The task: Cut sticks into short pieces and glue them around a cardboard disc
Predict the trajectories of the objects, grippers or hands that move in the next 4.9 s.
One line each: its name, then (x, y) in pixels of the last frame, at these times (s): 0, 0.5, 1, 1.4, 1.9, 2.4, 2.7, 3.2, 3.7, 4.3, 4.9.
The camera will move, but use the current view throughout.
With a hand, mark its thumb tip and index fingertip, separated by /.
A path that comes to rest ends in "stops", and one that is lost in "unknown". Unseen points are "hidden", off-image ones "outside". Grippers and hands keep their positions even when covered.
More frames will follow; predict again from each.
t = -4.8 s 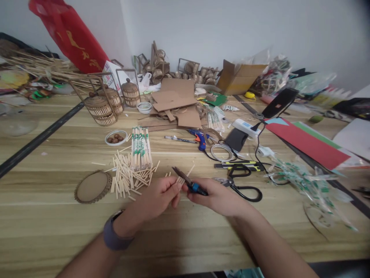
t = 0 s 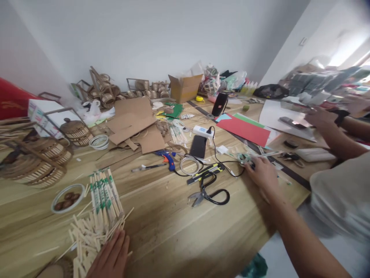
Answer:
teal and black cutting pliers: (250, 164) (258, 170) stops
black scissors: (206, 193) (205, 196) (209, 198) (146, 175) stops
yellow and black utility knife: (207, 171) (207, 171) (207, 171) (207, 171) (201, 176) (198, 170) (198, 164) (193, 165) (199, 168) stops
coiled white cable: (190, 164) (190, 164) (190, 164) (190, 164) (190, 164) (191, 158) (190, 154) (188, 154) (185, 160) stops
left hand: (128, 259)/(130, 240) (127, 247)/(130, 227) (122, 250)/(126, 232) (141, 244)/(150, 226) (174, 202)/(175, 201) (189, 192)/(188, 190) (218, 194)/(215, 191) (206, 181)/(206, 178) (191, 180)/(195, 178) (193, 216)/(198, 221) (190, 225)/(193, 234)
right hand: (246, 162)/(251, 158) (213, 194)/(200, 186) (221, 200)/(201, 191) (152, 182)/(145, 174) (212, 176)/(199, 167) (207, 172)/(197, 165) (205, 167)/(195, 162) (201, 164)/(194, 156) (198, 209)/(201, 187) (230, 184)/(229, 189) (258, 210)/(262, 215)

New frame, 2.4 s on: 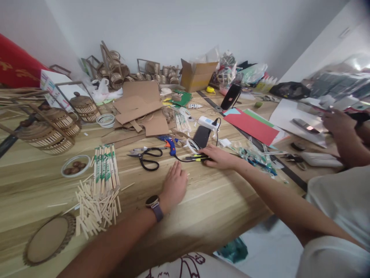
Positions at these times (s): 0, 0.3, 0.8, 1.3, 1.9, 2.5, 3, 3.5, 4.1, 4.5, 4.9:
left hand: (186, 177)/(186, 175) (213, 182)/(211, 179) (204, 169)/(204, 167) (189, 165)/(193, 164) (187, 195)/(191, 201) (183, 202)/(184, 211) (181, 213)/(178, 226) (151, 209)/(154, 222) (125, 202)/(130, 199) (130, 202)/(136, 201) (122, 203)/(124, 199)
right hand: (206, 161)/(197, 154) (204, 157)/(196, 150) (201, 153)/(195, 145) (192, 192)/(198, 174) (226, 175)/(225, 179) (249, 201)/(252, 206) (288, 210)/(290, 223) (155, 189)/(154, 192) (163, 161)/(162, 163) (170, 148)/(175, 149) (173, 144)/(176, 148)

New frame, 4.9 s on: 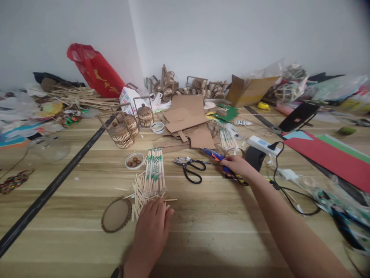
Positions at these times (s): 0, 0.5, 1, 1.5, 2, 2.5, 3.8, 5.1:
yellow and black utility knife: (236, 178) (236, 178) (236, 178) (236, 178) (236, 178) (224, 175) (232, 184) (235, 158)
blue hot glue gun: (218, 159) (247, 168) (233, 176) (221, 214) (225, 220) (232, 230) (228, 254) (242, 212)
left hand: (170, 209)/(169, 204) (177, 215)/(173, 208) (185, 223)/(181, 212) (192, 221)/(189, 213) (212, 217)/(203, 213) (224, 231)/(205, 220) (208, 245)/(197, 234) (196, 196)/(193, 206)
right hand: (219, 161)/(222, 167) (244, 172)/(244, 168) (235, 190)/(234, 181) (236, 228)/(230, 217) (244, 205)/(240, 195) (228, 185)/(230, 176) (246, 203)/(239, 185) (237, 223)/(233, 220)

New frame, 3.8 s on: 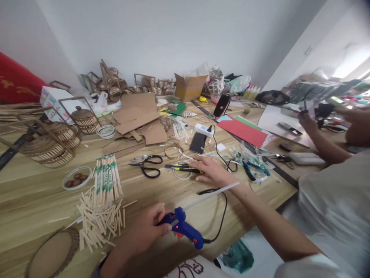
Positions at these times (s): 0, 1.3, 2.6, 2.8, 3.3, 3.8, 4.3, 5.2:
yellow and black utility knife: (185, 168) (186, 145) stops
blue hot glue gun: (182, 225) (190, 186) (188, 166) (190, 166) (190, 168) (185, 189) stops
cardboard disc with corrugated rim: (53, 253) (53, 253) (146, 198) (159, 192) (158, 184) (142, 200) (145, 203) (147, 206)
left hand: (168, 227)/(157, 223) (150, 189)/(150, 200) (148, 210)/(148, 178) (159, 212)/(165, 177) (166, 194)/(159, 170) (151, 200)/(142, 184) (156, 206)/(146, 186) (161, 209)/(147, 188)
right hand: (196, 178)/(190, 166) (187, 197)/(187, 196) (182, 173)/(183, 172) (184, 171)/(184, 171) (186, 174)/(183, 176) (178, 197)/(171, 192) (174, 201)/(177, 201) (175, 200)/(178, 200)

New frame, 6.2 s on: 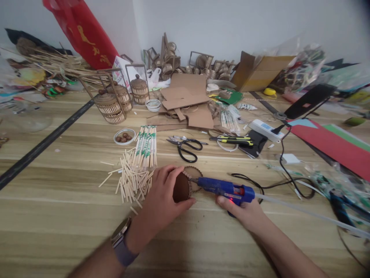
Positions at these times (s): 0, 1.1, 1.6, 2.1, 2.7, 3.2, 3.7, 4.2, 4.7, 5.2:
blue hot glue gun: (228, 190) (230, 191) (230, 191) (231, 190) (233, 192) (234, 192) (234, 193) (233, 192) (231, 184) (208, 222)
cardboard disc with corrugated rim: (182, 188) (182, 188) (182, 188) (180, 188) (184, 190) (185, 190) (186, 192) (186, 194) (181, 190) (178, 184)
left hand: (189, 197)/(185, 169) (188, 196)/(185, 169) (187, 195)/(185, 168) (195, 200)/(185, 170) (198, 207)/(189, 175) (192, 207)/(189, 174) (191, 207)/(191, 174) (190, 208)/(192, 175) (179, 195)/(184, 169) (190, 196)/(179, 164)
right hand: (214, 196)/(214, 197) (216, 196)/(215, 195) (217, 196)/(215, 192) (217, 194)/(216, 191) (217, 196)/(215, 190) (218, 197)/(218, 198) (217, 196)/(217, 196) (218, 197)/(220, 200) (218, 191)/(214, 193) (209, 213)/(225, 228)

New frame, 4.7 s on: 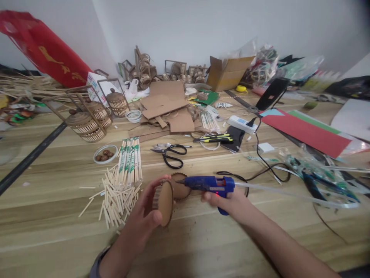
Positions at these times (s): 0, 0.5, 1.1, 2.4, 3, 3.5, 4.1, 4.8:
blue hot glue gun: (212, 186) (198, 229) stops
cardboard disc with corrugated rim: (163, 203) (161, 197) (180, 212) (182, 212) (180, 209) (181, 208) (183, 204) (179, 202)
short wooden stick piece: hidden hidden (192, 200) (193, 201) (190, 199) (192, 198) (199, 198) (196, 206)
left hand: (159, 210)/(167, 179) (174, 207)/(162, 175) (195, 229)/(182, 184) (191, 223)/(181, 187) (186, 215)/(179, 186) (193, 222)/(185, 191) (188, 217)/(178, 187) (186, 217)/(171, 184)
right hand: (202, 194)/(201, 197) (198, 219)/(216, 230) (198, 205)/(190, 198) (198, 209)/(191, 206) (195, 209)/(186, 200) (192, 204)/(194, 211) (198, 195)/(199, 205) (193, 211)/(197, 223)

